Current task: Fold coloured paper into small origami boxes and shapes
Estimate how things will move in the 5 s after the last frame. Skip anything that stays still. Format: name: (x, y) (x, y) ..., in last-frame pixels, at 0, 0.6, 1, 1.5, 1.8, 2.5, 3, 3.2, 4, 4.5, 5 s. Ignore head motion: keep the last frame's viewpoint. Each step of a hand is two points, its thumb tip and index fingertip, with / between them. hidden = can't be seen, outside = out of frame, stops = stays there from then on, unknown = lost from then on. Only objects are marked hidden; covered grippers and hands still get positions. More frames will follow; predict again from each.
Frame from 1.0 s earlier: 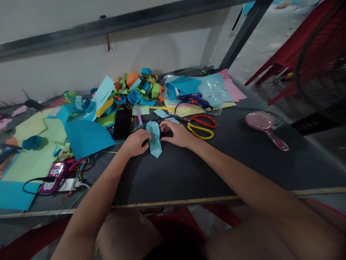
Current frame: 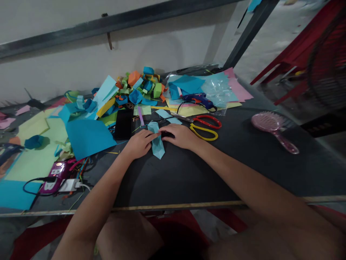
light blue creased origami paper: (157, 140) (157, 140) (157, 140) (157, 141) (159, 141) (158, 136) (158, 129) (158, 130) (161, 131) (161, 133) (161, 135)
left hand: (149, 141)/(160, 134) (150, 141)/(161, 134) (149, 141)/(159, 135) (149, 144)/(156, 140) (154, 146)/(157, 146) (158, 147)/(157, 147) (159, 141)/(154, 145) (159, 142)/(154, 146) (161, 147)/(160, 142) (153, 139)/(157, 138) (154, 138)/(157, 140)
right hand: (162, 138)/(157, 132) (163, 138)/(157, 132) (163, 138)/(157, 132) (162, 146)/(160, 150) (163, 146)/(161, 148) (163, 145)/(162, 148) (164, 140)/(165, 144) (164, 144)/(165, 145) (167, 143)/(162, 144) (173, 135)/(163, 135) (168, 136)/(158, 132)

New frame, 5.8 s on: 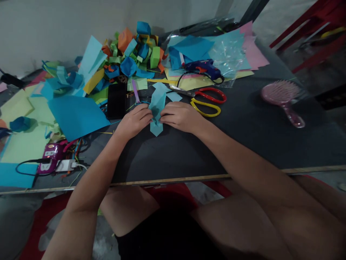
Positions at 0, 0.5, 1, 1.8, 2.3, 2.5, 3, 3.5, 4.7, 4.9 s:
light blue creased origami paper: (157, 110) (157, 103) (155, 104) (156, 106) (159, 109) (161, 107) (164, 108) (164, 101) stops
left hand: (152, 121)/(153, 120) (152, 117)/(153, 119) (154, 119)/(151, 122) (153, 123)/(150, 123) (150, 126)/(149, 128) (150, 125)/(150, 126) (150, 126)/(152, 121) (155, 125)/(157, 115) stops
right hand: (160, 120)/(160, 125) (161, 115)/(162, 122) (160, 118)/(163, 124) (162, 120)/(161, 124) (163, 119)/(160, 123) (166, 120)/(160, 122) (167, 119)/(158, 119) (165, 112)/(157, 113) (165, 113)/(169, 117) (164, 114)/(169, 116)

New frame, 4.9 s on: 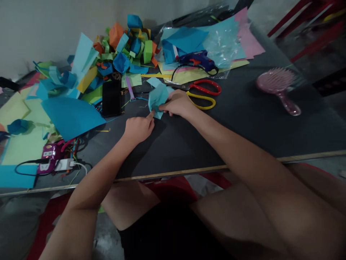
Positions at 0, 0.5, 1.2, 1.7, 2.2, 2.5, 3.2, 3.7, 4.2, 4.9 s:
right hand: (159, 110)/(164, 111) (158, 105)/(160, 104) (158, 105)/(161, 106) (159, 106)/(160, 104) (161, 108)/(162, 104) (163, 108)/(162, 103) (162, 108)/(162, 104) (162, 109)/(157, 98) (161, 108)/(160, 101) (167, 106)/(154, 95)

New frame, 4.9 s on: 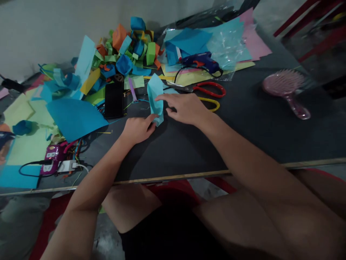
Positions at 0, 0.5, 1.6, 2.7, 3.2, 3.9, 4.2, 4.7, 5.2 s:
light blue creased origami paper: (156, 100) (157, 102) (159, 103) (153, 108) (155, 109) (155, 113) (155, 113) (155, 115) (156, 116)
left hand: (154, 124)/(154, 116) (148, 116)/(157, 113) (156, 120)/(153, 117) (152, 113)/(150, 118) (152, 115)/(150, 118) (149, 115)/(152, 112) (149, 115)/(152, 106) (147, 120)/(153, 120) (148, 123)/(151, 126)
right hand: (170, 108)/(157, 96) (165, 114)/(159, 117) (160, 123)/(158, 116) (156, 116)/(155, 109) (159, 123)/(155, 113) (164, 110)/(156, 116) (160, 113)/(151, 115) (165, 118)/(160, 123) (166, 118)/(163, 125)

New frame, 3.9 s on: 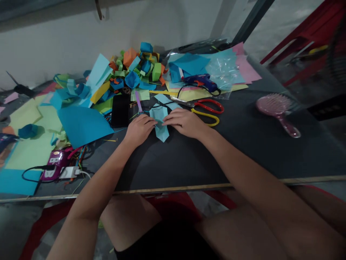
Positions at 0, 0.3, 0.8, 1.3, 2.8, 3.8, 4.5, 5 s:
left hand: (154, 126)/(157, 123) (154, 126)/(158, 117) (153, 130)/(158, 130) (153, 133)/(156, 136) (158, 131)/(159, 119) (161, 130)/(154, 120) (159, 133)/(152, 125) (159, 132)/(152, 130)
right hand: (169, 122)/(161, 127) (165, 125)/(156, 126) (170, 130)/(164, 134) (171, 130)/(167, 136) (162, 130)/(156, 126) (163, 127)/(161, 123) (163, 129)/(157, 125) (160, 126)/(170, 129)

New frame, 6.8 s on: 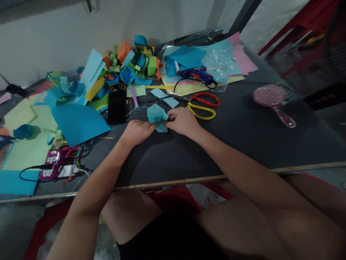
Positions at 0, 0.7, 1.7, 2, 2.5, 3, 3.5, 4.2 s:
light blue creased origami paper: (158, 117) (159, 119) (159, 117) (160, 118) (159, 118) (158, 118) (155, 118) (150, 116)
left hand: (151, 127)/(153, 127) (156, 134)/(154, 130) (157, 133)/(155, 133) (156, 133)/(155, 134) (158, 134)/(155, 134) (156, 134)/(157, 128) (158, 132)/(153, 131) (154, 134)/(152, 127)
right hand: (164, 123)/(165, 123) (165, 124)/(164, 122) (164, 122)/(165, 122) (165, 121)/(165, 122) (165, 123)/(165, 123) (164, 124)/(164, 122) (170, 118)/(167, 115) (164, 125)/(158, 125)

